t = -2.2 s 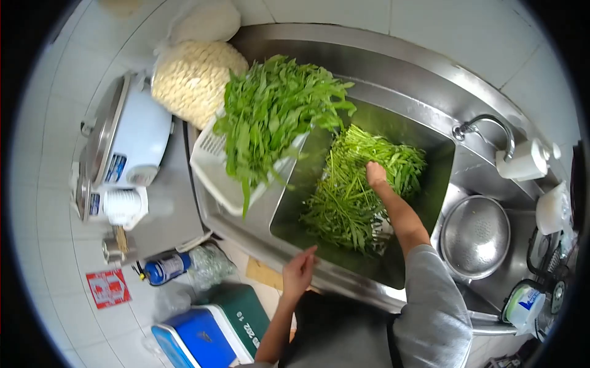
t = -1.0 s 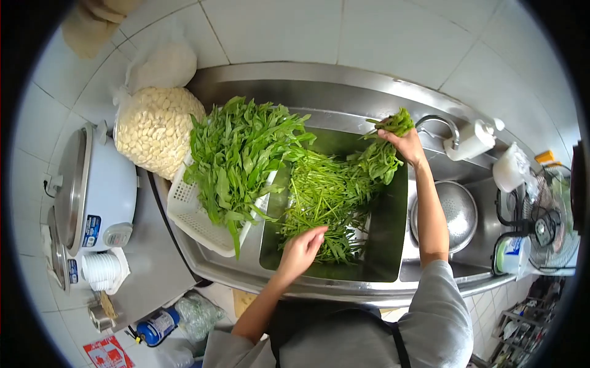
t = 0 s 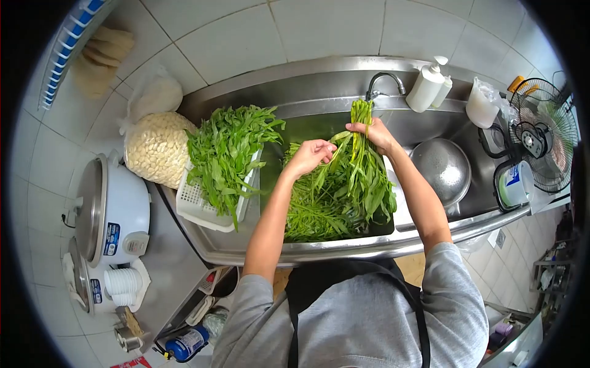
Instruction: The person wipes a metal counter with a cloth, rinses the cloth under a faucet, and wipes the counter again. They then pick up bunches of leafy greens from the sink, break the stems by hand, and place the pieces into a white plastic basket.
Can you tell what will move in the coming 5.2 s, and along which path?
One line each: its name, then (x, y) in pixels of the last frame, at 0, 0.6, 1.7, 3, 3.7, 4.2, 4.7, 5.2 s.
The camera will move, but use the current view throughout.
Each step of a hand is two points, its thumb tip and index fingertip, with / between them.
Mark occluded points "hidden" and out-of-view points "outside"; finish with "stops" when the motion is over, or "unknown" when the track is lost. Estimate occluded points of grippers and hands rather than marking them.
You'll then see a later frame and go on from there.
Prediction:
bunch of leafy green stalks: (362, 161) (370, 154) (378, 163) (290, 192) (354, 169) (370, 169) (357, 178) (363, 176)
left hand: (333, 147)/(335, 147) (341, 156)/(345, 164) (327, 180)/(323, 176) (256, 230)/(266, 229) (283, 164)/(290, 168) (291, 162)/(289, 162) (337, 169)/(333, 167) (332, 164)/(328, 163)
right hand: (349, 124)/(353, 127) (356, 125)/(355, 125) (372, 121)/(372, 124) (242, 177)/(249, 172) (323, 137)/(332, 137) (351, 150)/(354, 146) (341, 149)/(344, 146) (345, 143)/(349, 143)

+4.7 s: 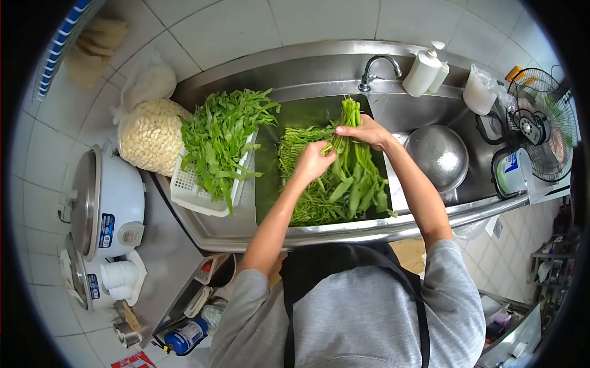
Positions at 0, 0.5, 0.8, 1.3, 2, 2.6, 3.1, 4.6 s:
bunch of leafy green stalks: (354, 158) (360, 155) (358, 155) (357, 154) (352, 158) (355, 158) (346, 160) (343, 142)
left hand: (333, 150)/(329, 148) (328, 143)/(324, 142) (332, 149)/(327, 149) (333, 149)/(331, 150) (340, 157)/(334, 155) (330, 149)/(327, 151) (327, 144)/(321, 143) (318, 143)/(316, 151)
right hand: (337, 128)/(340, 125) (341, 122)/(345, 123) (334, 123)/(340, 126) (337, 127)/(342, 129) (344, 116)/(347, 121) (333, 127)/(342, 133) (326, 138)/(330, 135) (327, 114)/(331, 120)

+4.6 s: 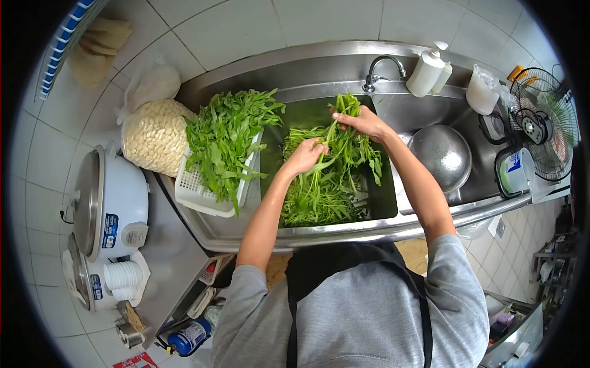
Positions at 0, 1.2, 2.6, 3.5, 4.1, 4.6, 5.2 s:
bunch of leafy green stalks: (349, 143) (361, 152) (374, 151) (352, 150) (355, 151) (352, 153) (356, 149)
left hand: (324, 143)/(322, 151) (334, 162)/(329, 159) (323, 150)/(311, 142) (317, 144)/(317, 150) (336, 157)/(333, 154) (336, 149)/(330, 147) (338, 151)/(333, 148)
right hand: (333, 115)/(337, 120) (349, 109)/(354, 117) (350, 114)/(364, 125) (344, 106)/(350, 119) (359, 98)/(356, 114) (350, 101)/(340, 118) (341, 114)/(349, 116)

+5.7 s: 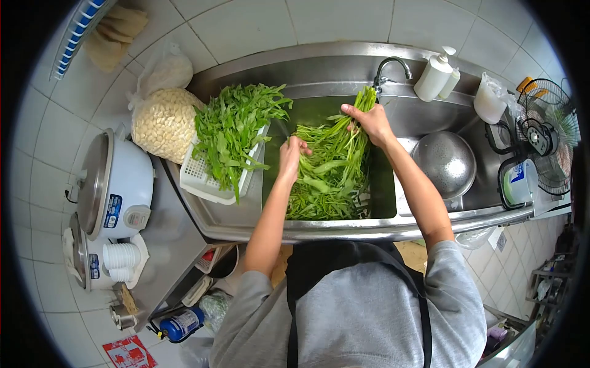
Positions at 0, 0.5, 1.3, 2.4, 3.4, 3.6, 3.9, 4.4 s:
bunch of leafy green stalks: (354, 143) (347, 150) (341, 150) (352, 149) (353, 150) (363, 143) (346, 147) (357, 146)
left hand: (299, 133)/(302, 141) (330, 148)/(325, 145) (338, 150)/(332, 146) (328, 144)/(323, 145) (282, 142)/(289, 152) (292, 135)/(291, 146) (338, 143)/(337, 143) (316, 140)/(319, 143)
right hand: (344, 105)/(350, 112) (335, 114)/(341, 120) (330, 117)/(334, 123) (339, 114)/(349, 128) (354, 102)/(353, 114) (359, 107)/(360, 113) (345, 118)/(347, 122) (354, 101)/(353, 112)

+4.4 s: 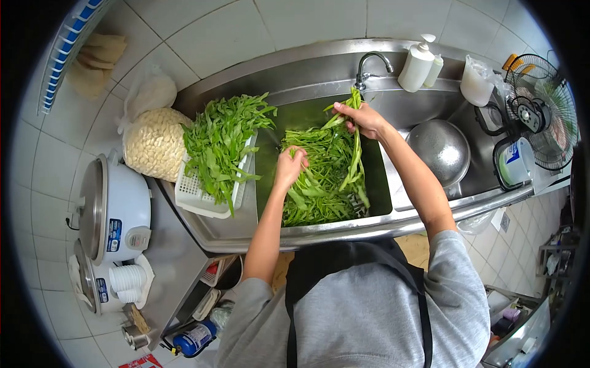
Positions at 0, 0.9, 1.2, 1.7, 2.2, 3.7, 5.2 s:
bunch of leafy green stalks: (343, 147) (331, 152) (332, 153) (333, 151) (334, 159) (349, 116) (345, 136)
chrome gooseneck faucet: (372, 61) (372, 61) (372, 61) (372, 61) (372, 61) (355, 67) (357, 68)
left hand: (301, 145)/(305, 148) (323, 160)/(317, 159) (299, 147)/(303, 153) (323, 152)/(321, 151) (340, 165)/(334, 164) (353, 105)/(354, 105) (322, 131)/(330, 129)
right hand: (335, 103)/(335, 113) (326, 108)/(331, 121) (330, 107)/(332, 118) (340, 105)/(337, 116) (336, 108)/(330, 116) (368, 60)/(364, 60) (330, 119)/(330, 118)

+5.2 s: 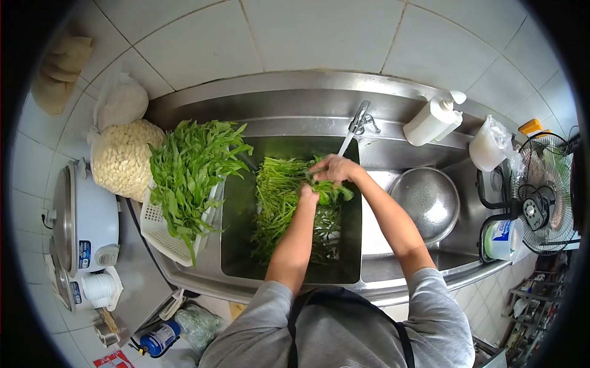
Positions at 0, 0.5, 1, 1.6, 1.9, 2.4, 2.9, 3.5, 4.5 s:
bunch of leafy green stalks: (328, 187) (325, 178) (334, 186) (332, 181) (339, 175) (282, 184) (161, 185) (170, 181) hidden
left hand: (304, 171)/(314, 168) (308, 160)/(315, 159) (340, 168)/(340, 153) (340, 167)/(338, 154) (351, 165)/(351, 162) (274, 160)/(267, 155) (156, 197)/(156, 199) (161, 188)/(165, 191) (248, 239)/(250, 232)
right hand: (314, 176)/(314, 170) (334, 177)/(334, 172) (342, 161)/(337, 157) (355, 137)/(350, 130) (378, 125)/(377, 121) (286, 193)/(279, 166) (140, 175)/(127, 191) (151, 178)/(134, 174) (281, 183)/(279, 166)

